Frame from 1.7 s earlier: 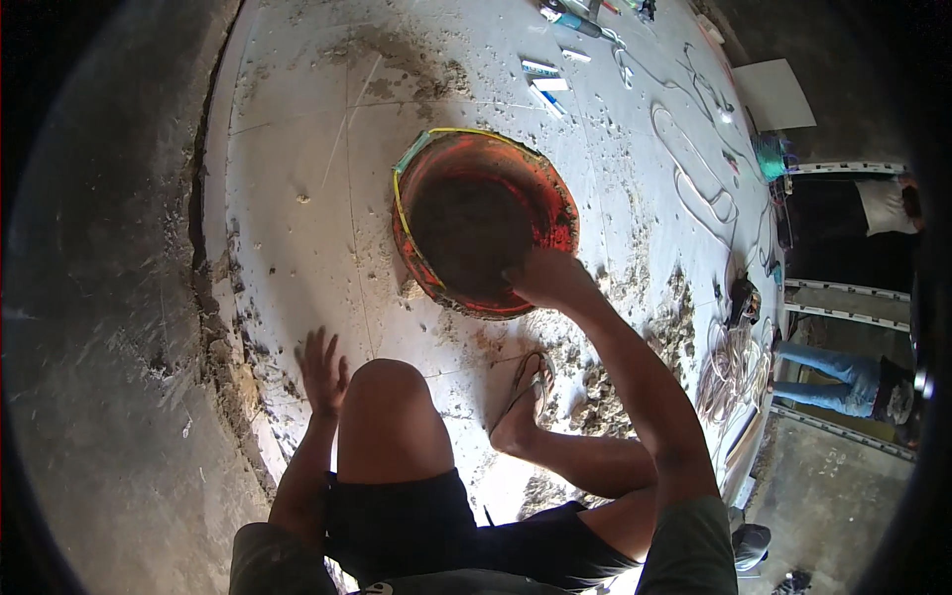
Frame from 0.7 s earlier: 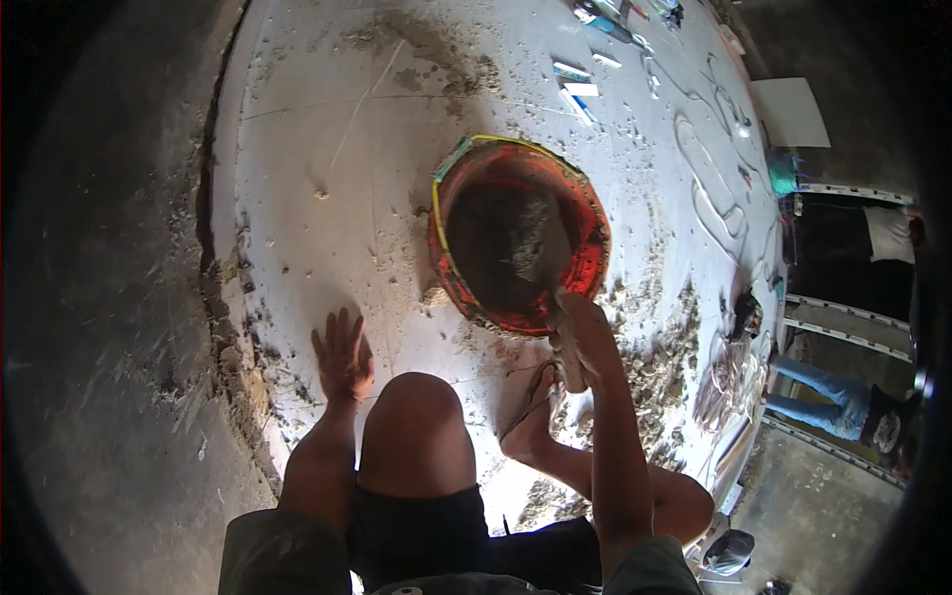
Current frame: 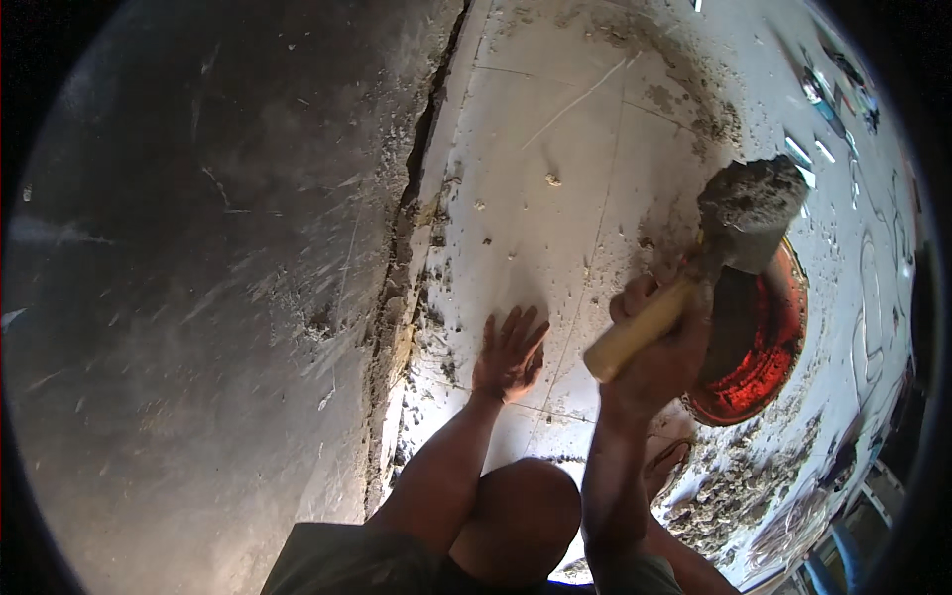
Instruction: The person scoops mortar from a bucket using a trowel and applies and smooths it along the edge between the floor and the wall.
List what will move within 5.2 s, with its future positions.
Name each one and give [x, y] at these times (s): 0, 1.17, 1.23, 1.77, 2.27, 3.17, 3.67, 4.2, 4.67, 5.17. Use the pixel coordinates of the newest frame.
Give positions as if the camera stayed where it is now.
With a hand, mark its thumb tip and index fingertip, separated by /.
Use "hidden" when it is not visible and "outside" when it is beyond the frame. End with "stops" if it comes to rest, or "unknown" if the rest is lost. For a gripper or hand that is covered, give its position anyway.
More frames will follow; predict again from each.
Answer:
wooden-handled metal trowel: [708, 262] [469, 210] [469, 192] [644, 198] [624, 246] [736, 371] [750, 381] [759, 353] [634, 238] [510, 219]
right hand: [698, 288]/[677, 259] [484, 199]/[457, 204] [486, 179]/[460, 184] [596, 209]/[591, 177] [614, 292]/[596, 265] [736, 365]/[723, 386] [758, 385]/[741, 399] [775, 374]/[743, 352] [606, 276]/[604, 246] [495, 237]/[490, 225]

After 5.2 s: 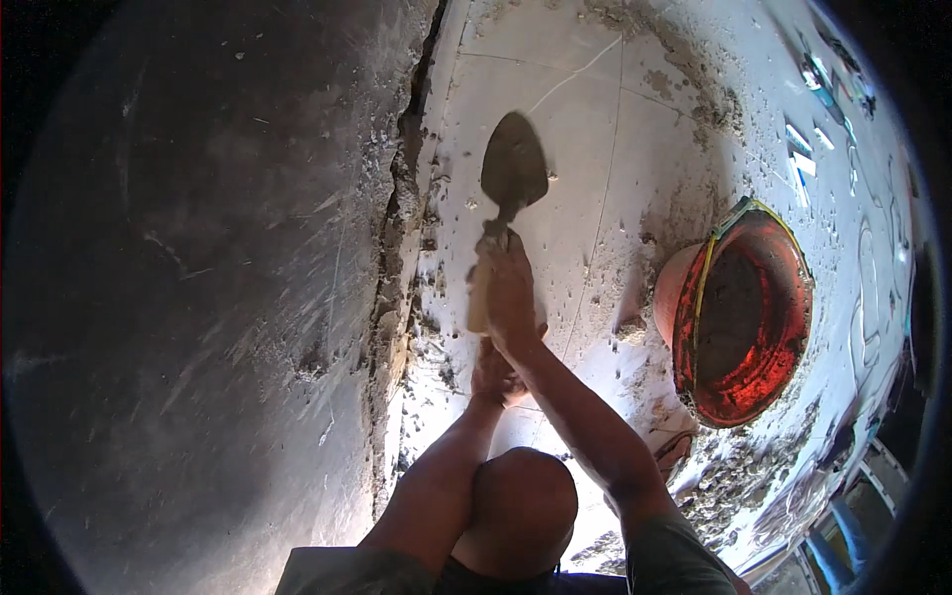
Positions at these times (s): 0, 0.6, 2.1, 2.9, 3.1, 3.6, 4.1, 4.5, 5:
wooden-handled metal trowel: [503, 220] [475, 274] [439, 202] [799, 348] [748, 359] [755, 373] [765, 363] [728, 378] [757, 372]
left hand: [505, 347]/[525, 319] [533, 354]/[540, 322] [544, 365]/[537, 323] [529, 358]/[536, 321] stops
right hand: [488, 241]/[481, 228] [477, 290]/[468, 292] [462, 206]/[433, 229] [790, 356]/[799, 349] [746, 372]/[749, 375] [751, 387]/[754, 390] [762, 369]/[765, 377] [733, 387]/[729, 390] [756, 383]/[746, 392]

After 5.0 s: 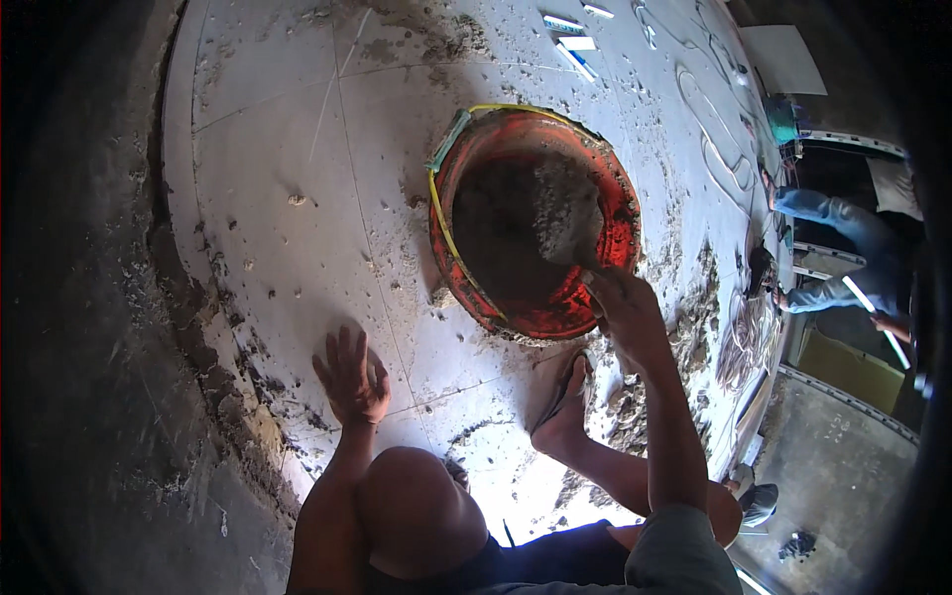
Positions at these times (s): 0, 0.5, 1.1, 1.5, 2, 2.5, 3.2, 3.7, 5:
wooden-handled metal trowel: [586, 265] [484, 275] [181, 229] [238, 243] [184, 208] [263, 105] [227, 199] [197, 250] [571, 262]
right hand: [590, 276]/[587, 289] [525, 291]/[483, 279] [183, 262]/[192, 239] [237, 245]/[233, 252] [188, 195]/[175, 215] [279, 110]/[250, 111] [227, 223]/[231, 219] [204, 257]/[206, 282] [584, 277]/[596, 291]

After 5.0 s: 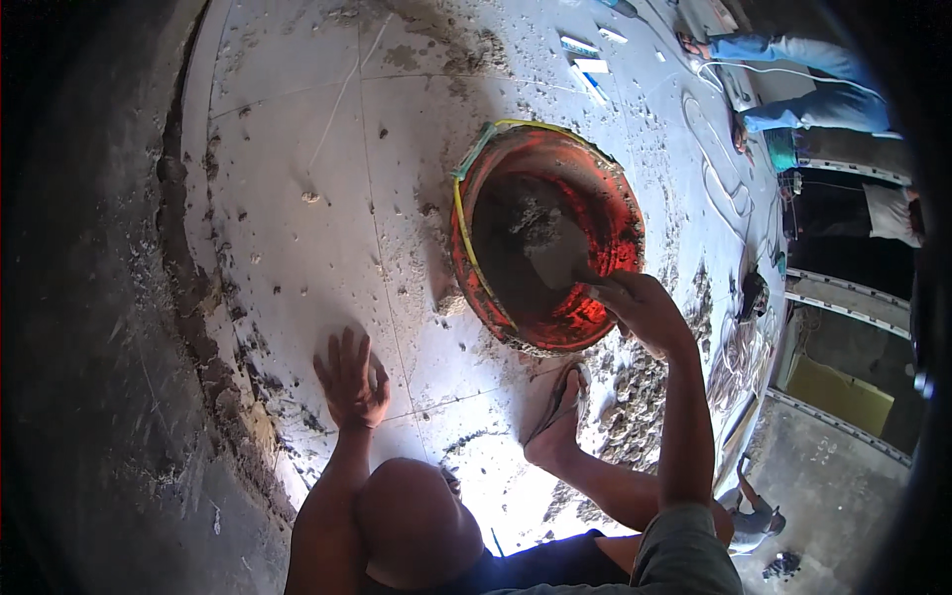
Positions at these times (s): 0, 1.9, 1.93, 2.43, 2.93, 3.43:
wooden-handled metal trowel: [583, 277] [230, 197] [223, 198] [207, 303] [202, 188] [213, 232]
left hand: [377, 370]/[364, 335] [390, 369]/[372, 337] [391, 369]/[372, 337] [393, 382]/[373, 354] [389, 366]/[375, 335] [388, 372]/[373, 342]
right hand: [595, 292]/[605, 306] [239, 202]/[233, 210] [232, 201]/[226, 212] [223, 292]/[215, 316] [215, 175]/[201, 201] [225, 224]/[222, 246]

